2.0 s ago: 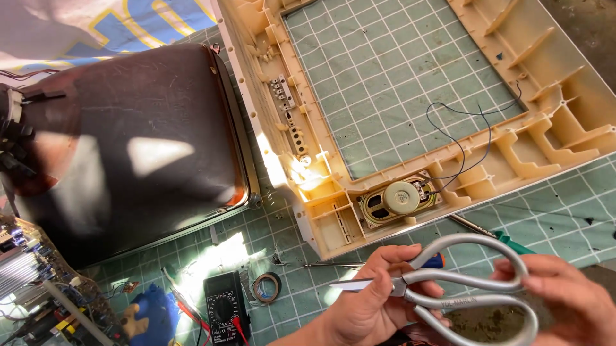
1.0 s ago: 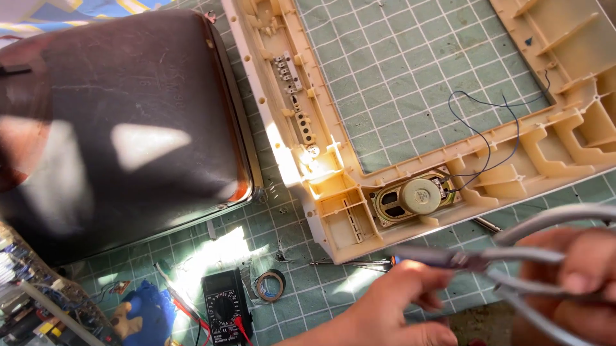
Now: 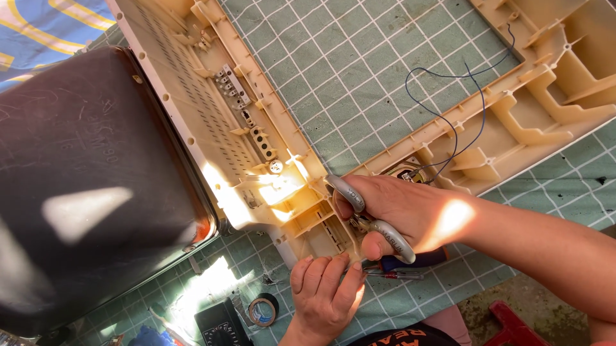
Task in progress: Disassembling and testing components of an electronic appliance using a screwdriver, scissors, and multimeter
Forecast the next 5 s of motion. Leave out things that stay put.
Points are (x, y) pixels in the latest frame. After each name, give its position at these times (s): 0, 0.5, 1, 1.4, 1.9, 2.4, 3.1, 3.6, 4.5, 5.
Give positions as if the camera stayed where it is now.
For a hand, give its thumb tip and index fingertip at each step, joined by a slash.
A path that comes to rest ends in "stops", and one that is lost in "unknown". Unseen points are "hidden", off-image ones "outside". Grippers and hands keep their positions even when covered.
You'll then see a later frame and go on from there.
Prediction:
large grey metal scissors: (370, 221) (366, 228) (360, 230) (368, 231) (372, 236) (344, 250) (329, 246) (326, 247) (361, 235) (362, 234)
left hand: (362, 272)/(355, 269) (359, 271)/(356, 268) (359, 269)/(357, 267) (358, 271)/(358, 266) (359, 273)/(357, 268) (349, 274)/(350, 273) (344, 276)/(356, 281) (345, 276)/(357, 273) (354, 270)/(360, 265) (356, 268)/(359, 265)
right hand: (375, 252)/(350, 217) (369, 268)/(350, 224) (360, 269)/(352, 225) (372, 271)/(353, 226) (376, 279)/(352, 229) (336, 286)/(338, 240) (335, 256)/(322, 234) (321, 255)/(325, 234) (359, 281)/(353, 228) (362, 279)/(352, 229)

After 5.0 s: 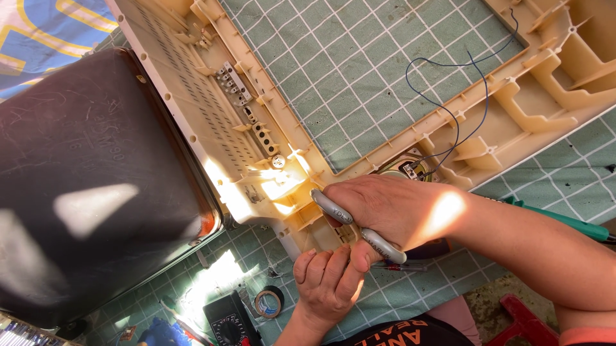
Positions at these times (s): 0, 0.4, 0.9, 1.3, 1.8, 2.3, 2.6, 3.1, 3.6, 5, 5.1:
large grey metal scissors: (357, 226) (357, 223) (370, 213) (390, 205) (501, 251) outside outside (570, 142) (543, 141) (564, 165) (564, 165)
left hand: (355, 260)/(358, 257) (354, 263)/(357, 258) (354, 264)/(357, 259) (361, 264)/(356, 260) (372, 274)/(365, 266) outside (330, 296)/(328, 289) (320, 271)/(320, 266) (320, 262)/(325, 251) (346, 250)/(338, 248) (346, 256)/(339, 256)
right hand: (355, 270)/(349, 221) (350, 259)/(346, 218) (370, 245)/(351, 211) (400, 234)/(365, 203) outside/(504, 214) outside outside (570, 161)/(552, 151) (566, 146)/(546, 129) (365, 219)/(371, 216) (377, 221)/(385, 218)

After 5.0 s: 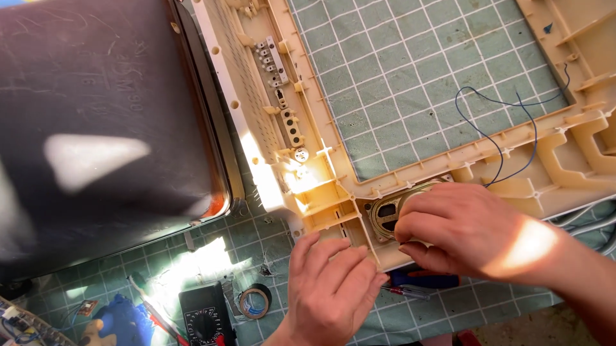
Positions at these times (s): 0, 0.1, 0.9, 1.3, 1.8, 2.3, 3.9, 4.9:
orange and blue screwdriver: (419, 280) (419, 280) (419, 280) (419, 280) (419, 280) (419, 280) outside (526, 248)
left hand: (384, 271)/(371, 266) (378, 277)/(364, 274) (357, 267)/(354, 272) (356, 266)/(355, 272) (356, 266)/(355, 272) (366, 273)/(354, 271) (377, 288)/(362, 272) (382, 241)/(403, 235)
right hand: (402, 241)/(409, 238) (404, 244)/(414, 243) (396, 241)/(397, 247) (396, 239)/(396, 245) (404, 252)/(396, 248) (399, 243)/(400, 238) outside (572, 259)/(494, 211)

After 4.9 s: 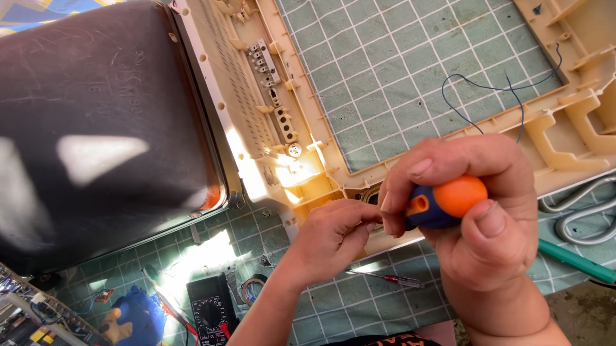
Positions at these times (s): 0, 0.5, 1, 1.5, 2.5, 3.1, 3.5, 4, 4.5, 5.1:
orange and blue screwdriver: (441, 202) (410, 215) (397, 221) (412, 278) (432, 302) (426, 295) (420, 297) (436, 307) (441, 304) (431, 292)
left hand: (368, 226)/(387, 219) (373, 229)/(373, 242) (365, 230)/(361, 241) (382, 238)/(366, 241) (384, 250)/(385, 247) (383, 245)/(387, 240) (374, 242)/(378, 242) (389, 245)/(384, 238) (378, 239)/(376, 242) (388, 246)/(384, 239)
right hand: (478, 208)/(431, 177) (428, 222)/(386, 196) (410, 232)/(369, 209) (391, 336)/(399, 261) outside/(390, 280) (399, 329)/(389, 277) (409, 315)/(388, 270) outside/(404, 278) outside/(395, 278) outside/(411, 269)

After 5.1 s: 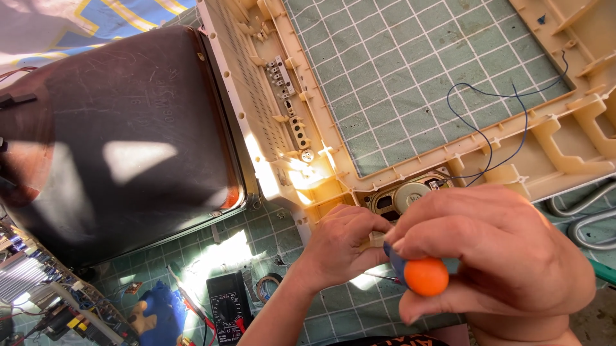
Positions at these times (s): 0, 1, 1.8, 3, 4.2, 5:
orange and blue screwdriver: (420, 272) (409, 283) (427, 286) (419, 291) (408, 256) hidden
left hand: (391, 241)/(388, 235) (378, 233)/(384, 230) (378, 233)/(381, 234) (384, 236)/(389, 236) (388, 240)/(392, 235) (371, 245)/(358, 250)
right hand: (409, 317)/(400, 249) (420, 287)/(376, 255) (421, 293)/(382, 259) (407, 307)/(382, 265) (383, 300)/(391, 233) (354, 268)/(336, 261)

